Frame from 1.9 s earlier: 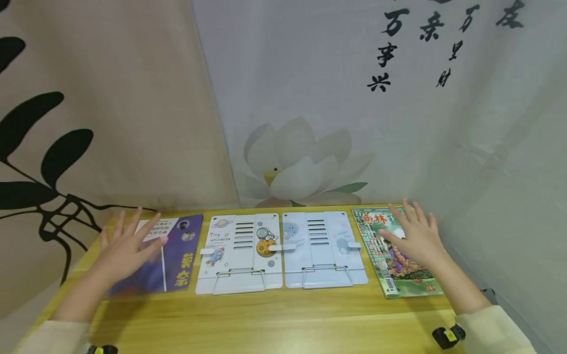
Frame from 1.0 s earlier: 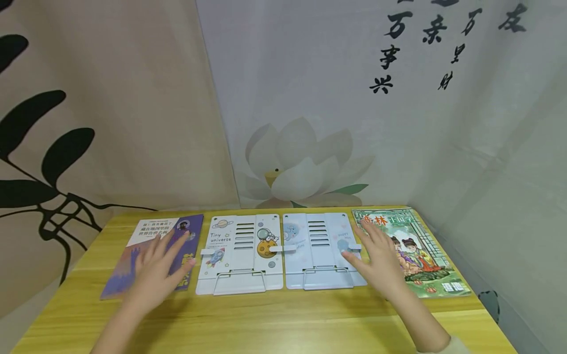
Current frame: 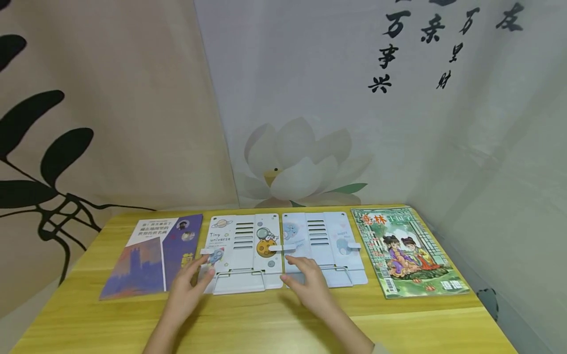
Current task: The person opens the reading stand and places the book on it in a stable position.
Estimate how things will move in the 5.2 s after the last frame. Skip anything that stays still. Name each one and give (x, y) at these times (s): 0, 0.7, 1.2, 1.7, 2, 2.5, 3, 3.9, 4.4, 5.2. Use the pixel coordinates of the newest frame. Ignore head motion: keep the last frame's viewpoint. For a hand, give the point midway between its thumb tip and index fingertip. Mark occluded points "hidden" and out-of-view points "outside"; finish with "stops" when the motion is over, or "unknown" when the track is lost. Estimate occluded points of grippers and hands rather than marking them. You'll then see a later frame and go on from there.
left hand: (207, 261) (211, 273) (213, 278) (213, 278) (213, 279) (211, 272) (200, 247) (203, 225) stops
right hand: (277, 265) (258, 276) (258, 277) (257, 276) (256, 276) (256, 273) (272, 244) (273, 226) stops

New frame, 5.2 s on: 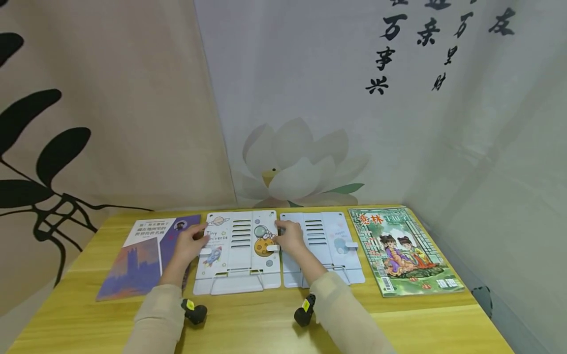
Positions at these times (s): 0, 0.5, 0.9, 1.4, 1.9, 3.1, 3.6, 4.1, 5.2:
white reading stand with space cartoons: (239, 250) (239, 246) (238, 244) (236, 245) (235, 244) (223, 250) (221, 251) (218, 251) (225, 250)
left hand: (203, 229) (200, 223) (197, 219) (194, 218) (198, 210) (217, 209) (215, 210) (211, 209) (226, 208)
right hand: (269, 229) (270, 223) (270, 219) (273, 219) (271, 226) (229, 262) (232, 264) (244, 264) (245, 259)

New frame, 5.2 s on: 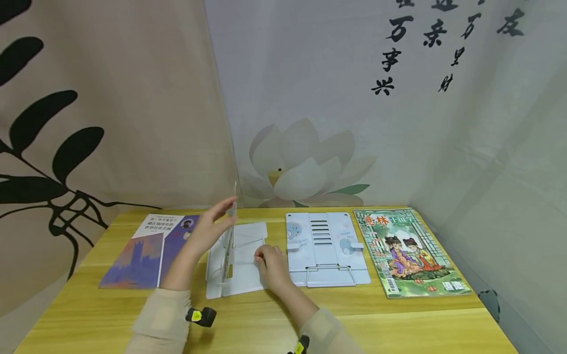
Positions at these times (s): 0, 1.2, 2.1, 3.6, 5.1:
white reading stand with space cartoons: (231, 248) (237, 245) (236, 251) (240, 244) (239, 236)
left hand: (232, 207) (244, 188) (238, 194) (204, 205) (178, 223)
right hand: (250, 257) (256, 250) (251, 255) (274, 208) (254, 229)

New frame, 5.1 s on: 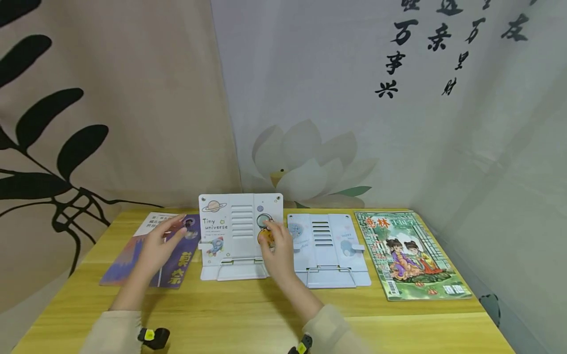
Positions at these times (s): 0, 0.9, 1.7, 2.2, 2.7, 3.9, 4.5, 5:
purple and white art book: (152, 249) (152, 249) (156, 249) (158, 249) (154, 255) (136, 256) (136, 254) (139, 242)
left hand: (180, 221) (126, 243) (120, 247) (121, 249) (113, 255) (92, 265) (87, 265) (92, 255)
right hand: (256, 228) (199, 276) (183, 270) (181, 269) (180, 271) (175, 273) (179, 270) (183, 256)

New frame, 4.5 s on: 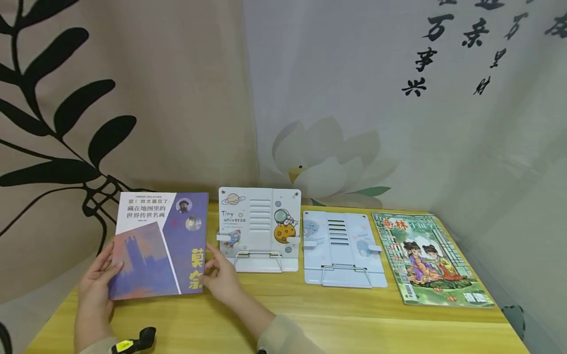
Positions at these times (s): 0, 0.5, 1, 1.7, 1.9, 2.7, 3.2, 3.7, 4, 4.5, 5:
purple and white art book: (160, 243) (164, 232) (186, 223) (233, 218) (239, 214) (255, 190) (259, 187) (258, 200) (259, 206) (259, 215) (257, 221)
left hand: (114, 250) (119, 241) (140, 230) (189, 214) (196, 206) (214, 175) (219, 175) (219, 187) (219, 193) (218, 201) (217, 208)
right hand: (198, 260) (203, 247) (224, 239) (270, 224) (276, 219) (290, 186) (291, 184) (289, 196) (289, 202) (289, 208) (288, 212)

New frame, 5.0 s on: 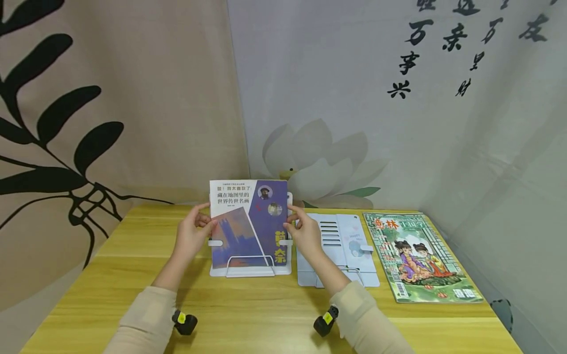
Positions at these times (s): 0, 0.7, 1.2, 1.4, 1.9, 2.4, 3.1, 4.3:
left hand: (209, 212) (220, 206) (258, 224) (275, 235) (303, 255) (308, 267) (311, 274) (312, 261)
right hand: (280, 214) (289, 219) (319, 228) (332, 236) (352, 259) (355, 270) (353, 274) (359, 267)

